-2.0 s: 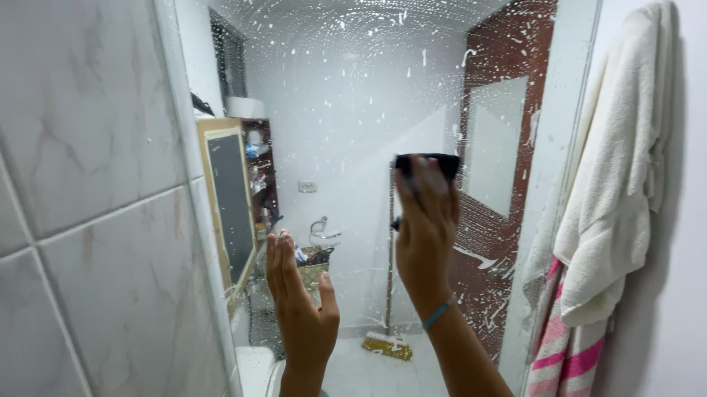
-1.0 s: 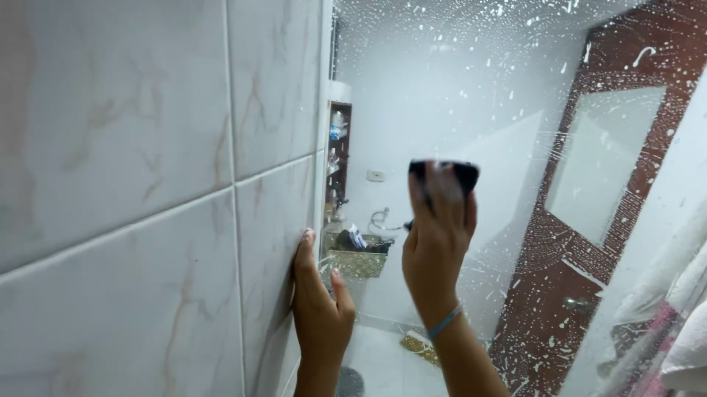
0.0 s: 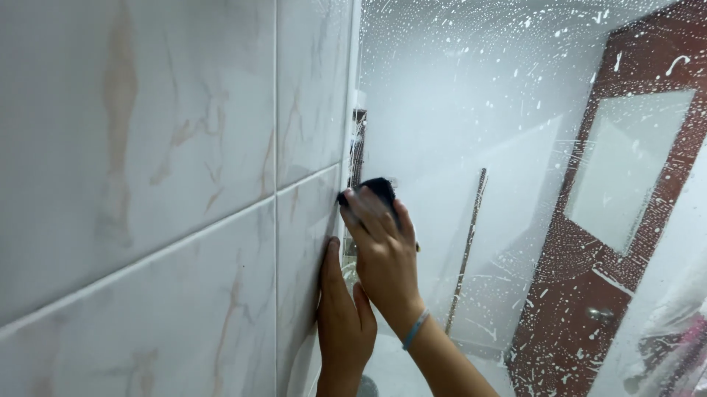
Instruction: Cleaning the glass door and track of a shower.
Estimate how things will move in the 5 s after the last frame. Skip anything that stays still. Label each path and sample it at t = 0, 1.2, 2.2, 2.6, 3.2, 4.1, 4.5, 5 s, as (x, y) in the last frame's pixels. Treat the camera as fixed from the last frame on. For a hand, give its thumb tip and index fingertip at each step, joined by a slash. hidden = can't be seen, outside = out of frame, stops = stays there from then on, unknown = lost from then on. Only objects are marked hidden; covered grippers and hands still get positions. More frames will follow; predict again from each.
dark scouring pad: (371, 198) (399, 205) (490, 233) (453, 287) (470, 295) (625, 329) (580, 331) (685, 334)
left hand: (358, 285)/(332, 244) (361, 295)/(328, 251) (395, 283)/(393, 251) (419, 293)/(416, 252) (448, 312)/(431, 263) (511, 362)/(522, 320) (526, 377)/(540, 338) (514, 393)/(541, 361)
right hand: (366, 229)/(344, 201) (392, 236)/(367, 206) (470, 262)/(461, 223) (442, 319)/(429, 286) (453, 327)/(447, 291) (584, 350)/(583, 314) (564, 358)/(555, 326) (640, 350)/(646, 315)

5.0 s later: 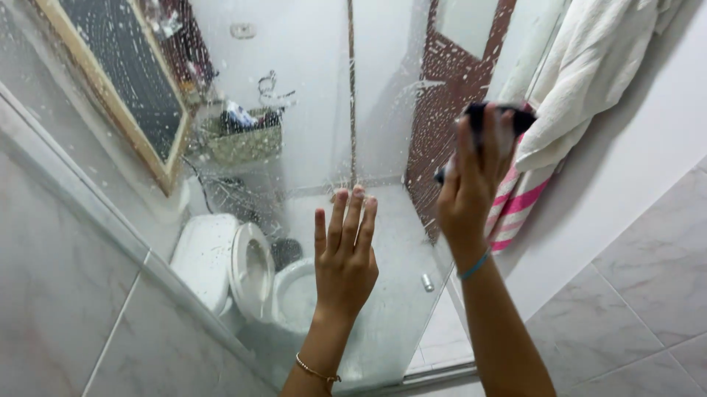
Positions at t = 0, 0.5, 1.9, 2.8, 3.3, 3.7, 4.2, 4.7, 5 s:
dark scouring pad: (494, 126) (434, 211) (139, 200) (473, 217) (360, 245) (203, 263) (286, 261) (216, 295) (279, 288)
left hand: (355, 235)/(370, 197) (332, 273)/(336, 240) (160, 331)/(133, 296) (298, 261)/(262, 236) (266, 289)/(235, 264) (194, 331)/(161, 308) (203, 334)/(171, 305) (207, 323)/(179, 305) (246, 309)/(222, 291)
right hand: (458, 155)/(460, 116) (404, 227)/(415, 200) (154, 239)/(99, 211) (442, 230)/(461, 203) (333, 264)/(335, 240) (193, 291)/(170, 266) (274, 283)/(249, 266) (209, 323)/(190, 304) (276, 305)/(256, 294)

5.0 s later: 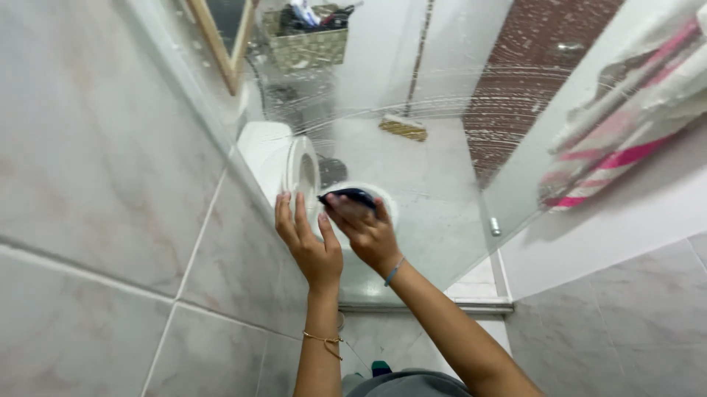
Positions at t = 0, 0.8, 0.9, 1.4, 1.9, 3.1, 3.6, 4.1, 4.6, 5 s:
dark scouring pad: (351, 201) (526, 216) (552, 204) (517, 214) (412, 230) (308, 236) (288, 218) (263, 161) (249, 134) (344, 205)
left hand: (320, 214)/(299, 193) (441, 235)/(445, 204) (444, 236)/(450, 205) (399, 240)/(392, 209) (347, 257)/(331, 229) (284, 277)/(255, 254) (282, 278)/(254, 251) (279, 273)/(253, 249) (275, 271)/(248, 247) (282, 279)/(258, 252)
right hand: (346, 216)/(328, 203) (496, 220)/(523, 202) (523, 206)/(562, 190) (481, 216)/(513, 200) (398, 242)/(392, 225) (306, 252)/(286, 236) (278, 236)/(263, 217) (261, 183)/(226, 162) (262, 168)/(211, 137) (327, 222)/(321, 199)

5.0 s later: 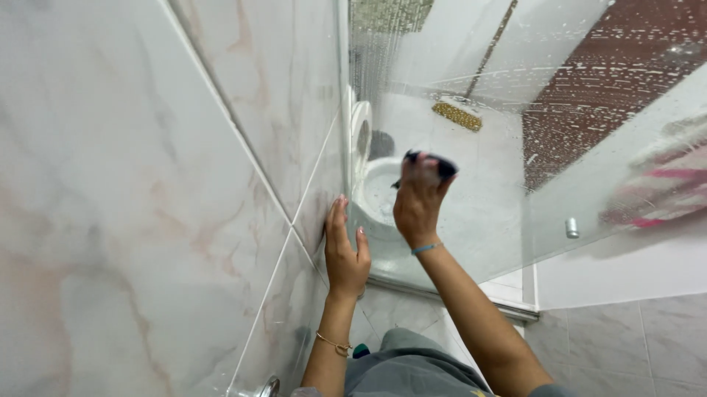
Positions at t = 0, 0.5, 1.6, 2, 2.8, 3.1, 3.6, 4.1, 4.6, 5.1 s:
dark scouring pad: (428, 169) (438, 190) (551, 230) (538, 232) (481, 250) (467, 259) (456, 264) (454, 263) (415, 254) (417, 252)
left hand: (357, 229)/(342, 197) (388, 233)/(378, 201) (462, 248)/(458, 209) (449, 247)/(456, 212) (425, 251)/(437, 237) (422, 262)/(428, 251) (416, 267)/(415, 256) (410, 271)/(413, 260) (401, 269)/(389, 256) (398, 276)/(393, 261)
right hand: (405, 183)/(406, 158) (422, 201)/(417, 180) (515, 231)/(565, 219) (505, 230)/(547, 220) (459, 252)/(474, 243) (445, 259)/(456, 252) (436, 264)/(446, 258) (434, 261)/(444, 255) (411, 260)/(402, 250) (409, 258)/(403, 248)

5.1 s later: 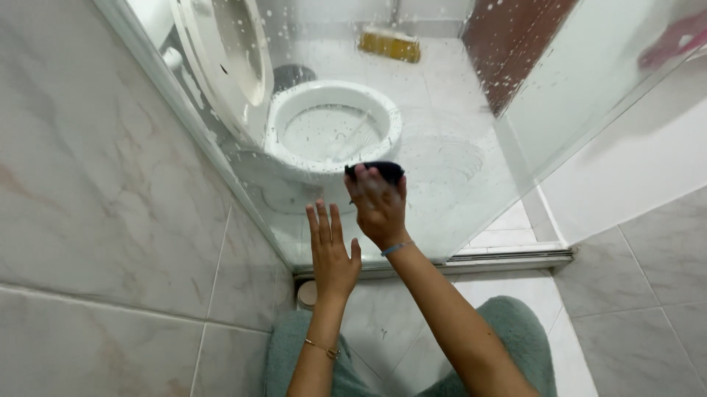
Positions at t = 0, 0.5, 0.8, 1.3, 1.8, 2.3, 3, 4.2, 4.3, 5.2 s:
dark scouring pad: (376, 174) (308, 164) (344, 178) (303, 187) (288, 183) (237, 124) (260, 145) (366, 126) (436, 102) (404, 59)
left hand: (353, 238)/(332, 203) (344, 244)/(308, 216) (317, 244)/(280, 217) (296, 252)/(250, 228) (305, 237)/(255, 207) (307, 228)/(253, 195) (306, 232)/(253, 195) (345, 205)/(311, 168) (344, 205)/(311, 163) (376, 169)/(357, 125)
right hand: (364, 192)/(347, 173) (312, 181)/(279, 167) (330, 193)/(308, 180) (296, 204)/(267, 194) (284, 202)/(256, 191) (246, 149)/(195, 134) (246, 173)/(221, 164) (347, 158)/(332, 122) (384, 134)/(399, 89) (366, 107)/(356, 59)

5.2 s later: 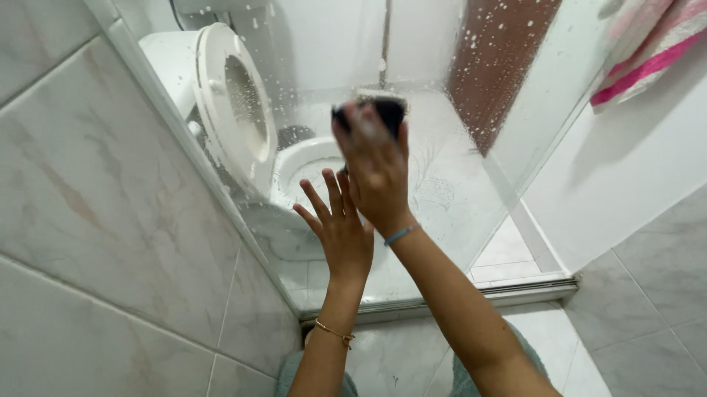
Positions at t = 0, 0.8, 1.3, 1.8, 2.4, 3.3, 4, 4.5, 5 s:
dark scouring pad: (370, 119) (436, 176) (440, 141) (502, 108) (593, 93) (582, 50) (564, 45) outside outside
left hand: (364, 207)/(341, 171) (407, 211)/(382, 166) (402, 194)/(407, 155) (430, 206)/(410, 157) (434, 207)/(414, 158) (444, 200)/(438, 144) (476, 181)/(477, 111) (475, 178)/(474, 108) (458, 181)/(445, 118)
right hand: (345, 156)/(334, 122) (409, 197)/(401, 173) (415, 168)/(410, 140) (463, 131)/(478, 94) (543, 115)/(577, 76) (527, 79)/(555, 34) (522, 79)/(521, 40) outside (568, 28)/outside

